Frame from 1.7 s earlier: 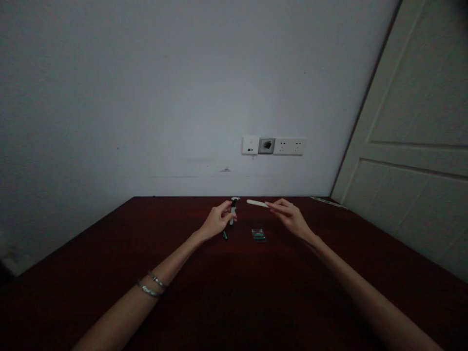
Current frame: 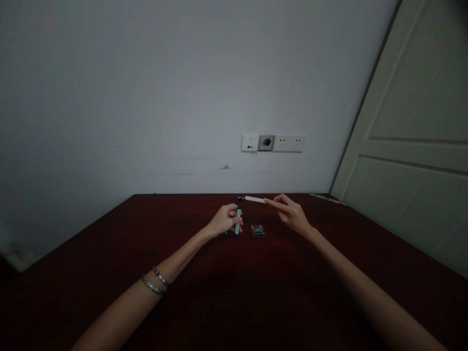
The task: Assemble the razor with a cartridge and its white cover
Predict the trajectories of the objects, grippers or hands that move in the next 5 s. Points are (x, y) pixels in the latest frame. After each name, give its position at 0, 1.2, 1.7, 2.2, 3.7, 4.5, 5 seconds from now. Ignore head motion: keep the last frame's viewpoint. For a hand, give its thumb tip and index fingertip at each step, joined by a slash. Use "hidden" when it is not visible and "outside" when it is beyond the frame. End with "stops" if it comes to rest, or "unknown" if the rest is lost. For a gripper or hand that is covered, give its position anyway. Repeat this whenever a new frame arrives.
white toothbrush with dark bristles: (268, 202) (260, 218) (255, 230) (255, 232) (255, 214) (265, 199) (267, 220)
left hand: (243, 221)/(242, 216) (245, 219)/(244, 214) (245, 220)/(245, 213) (242, 218)/(239, 215) (243, 218)/(245, 210) (235, 213)/(239, 212) (231, 216)/(240, 215)
right hand: (277, 209)/(264, 200) (256, 223)/(258, 232) (254, 229)/(255, 242) (253, 233)/(253, 246) (252, 221)/(250, 232) (268, 203)/(259, 204) (266, 223)/(267, 229)

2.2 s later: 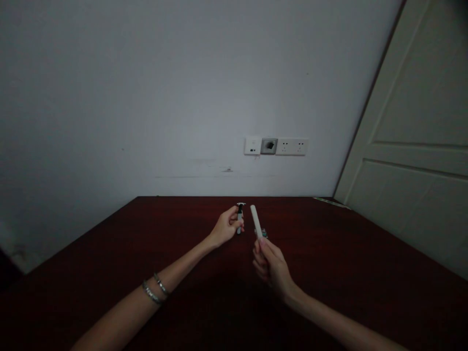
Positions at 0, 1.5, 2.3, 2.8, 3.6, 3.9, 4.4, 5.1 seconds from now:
white toothbrush with dark bristles: (260, 237) (260, 219) (270, 204) (271, 225) (272, 225) (274, 223) (269, 224) (273, 221)
left hand: (247, 222)/(244, 218) (247, 222)/(249, 214) (239, 216)/(244, 216) (235, 219)/(244, 219) stops
right hand: (258, 238)/(257, 250) (257, 226)/(255, 236) (273, 208)/(263, 209) (271, 227)/(272, 233) (267, 229)/(265, 232) (271, 226)/(269, 229) (267, 227)/(264, 231) (269, 223)/(266, 226)

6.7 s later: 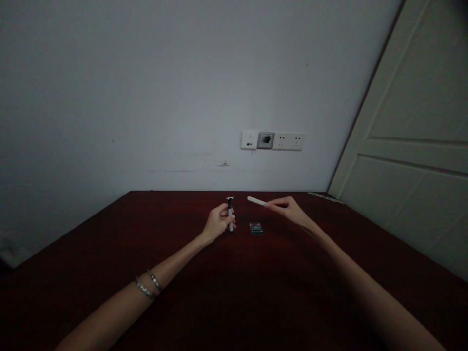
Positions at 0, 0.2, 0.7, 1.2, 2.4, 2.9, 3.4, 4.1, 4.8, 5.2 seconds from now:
black and silver razor handle: (230, 214) (239, 225) (240, 226) (237, 223) (241, 221) (239, 217) (240, 221) (242, 222) (241, 220) (239, 219)
white toothbrush with dark bristles: (268, 205) (260, 210) (263, 210) (270, 209) (253, 239) (254, 229) (258, 224) (256, 221) (256, 223) (252, 233)
left hand: (235, 217)/(233, 214) (246, 227)/(242, 224) (246, 228)/(243, 225) (246, 228)/(242, 223) (247, 225)/(244, 220) (247, 222)/(243, 217) (249, 225)/(248, 218) (249, 225)/(248, 218) (248, 223)/(247, 217) (247, 222)/(246, 217)
right hand: (268, 207)/(265, 209) (259, 209)/(255, 211) (262, 212)/(258, 213) (266, 209)/(264, 214) (250, 235)/(249, 243) (250, 229)/(249, 237) (255, 224)/(254, 232) (252, 224)/(250, 233) (251, 227)/(250, 236) (250, 230)/(248, 240)

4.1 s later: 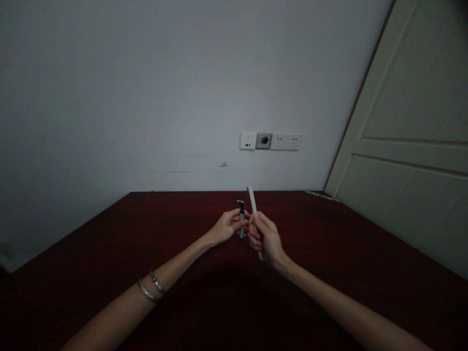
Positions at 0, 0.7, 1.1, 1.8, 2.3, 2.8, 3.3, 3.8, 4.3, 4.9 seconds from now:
black and silver razor handle: (242, 220) (241, 218) (239, 218) (234, 210) (233, 207) (231, 208) (230, 211) (231, 211) (230, 211) (233, 215)
white toothbrush with dark bristles: (255, 218) (255, 221) (252, 230) (251, 222) (244, 237) (255, 219) (253, 217) (263, 215) stops
left hand: (249, 223)/(248, 217) (248, 221)/(247, 216) (246, 220)/(246, 215) (238, 216)/(240, 209) (236, 212)/(240, 205) (225, 209)/(235, 206) (225, 211)/(235, 211) (227, 212)/(235, 211) (226, 212)/(234, 211) (228, 215)/(237, 214)
right hand: (252, 222)/(250, 231) (250, 225)/(250, 234) (249, 228)/(248, 237) (249, 224)/(247, 231) (242, 234)/(239, 243) (254, 219)/(255, 225) (255, 218)/(258, 224) stops

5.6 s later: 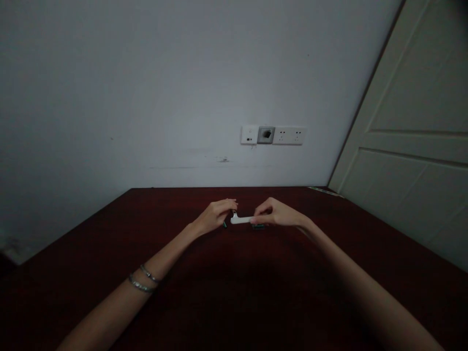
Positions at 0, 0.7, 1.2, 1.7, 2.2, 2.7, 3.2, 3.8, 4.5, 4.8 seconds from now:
black and silver razor handle: (233, 212) (230, 213) (233, 216) (234, 214) (240, 215) (238, 217) (219, 201) (232, 204) (237, 204) (239, 205)
white toothbrush with dark bristles: (255, 219) (264, 204) (260, 206) (261, 208) (261, 217) (253, 231) (262, 235) (256, 242) stops
left hand: (229, 211)/(237, 213) (235, 218)/(234, 214) (237, 219)/(237, 215) (238, 218)/(238, 214) (243, 220)/(243, 215) (243, 222)/(244, 216) (226, 204)/(223, 200) (236, 208)/(237, 202) (242, 208)/(242, 202) (244, 208)/(244, 203)
right hand: (254, 222)/(259, 228) (258, 205)/(264, 213) (256, 206)/(261, 214) (259, 202)/(257, 209) (257, 217)/(255, 225) (250, 222)/(249, 232) (261, 236)/(256, 236) (254, 245)/(243, 243) (257, 237)/(247, 233) (261, 218)/(257, 220)

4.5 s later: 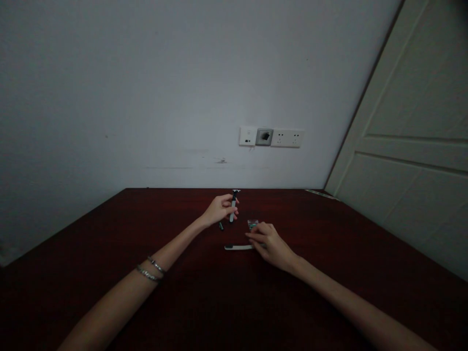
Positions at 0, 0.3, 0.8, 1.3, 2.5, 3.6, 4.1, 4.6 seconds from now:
dark razor cartridge with green strip: (254, 227) (254, 227) (254, 225) (253, 225) (245, 211) (238, 202) (239, 201) (245, 182)
left hand: (238, 209)/(238, 204) (241, 210)/(240, 204) (242, 210)/(242, 204) (242, 211)/(241, 204) (241, 212)/(241, 205) (236, 202)/(234, 197) (236, 201)/(234, 196) (233, 200)/(230, 194)
right hand: (253, 239)/(244, 235) (257, 220)/(254, 221) (254, 224)/(254, 227) (254, 225)/(253, 229) (248, 211)/(246, 213) (248, 209)/(240, 203) (251, 210)/(240, 206) (251, 187)/(248, 188)

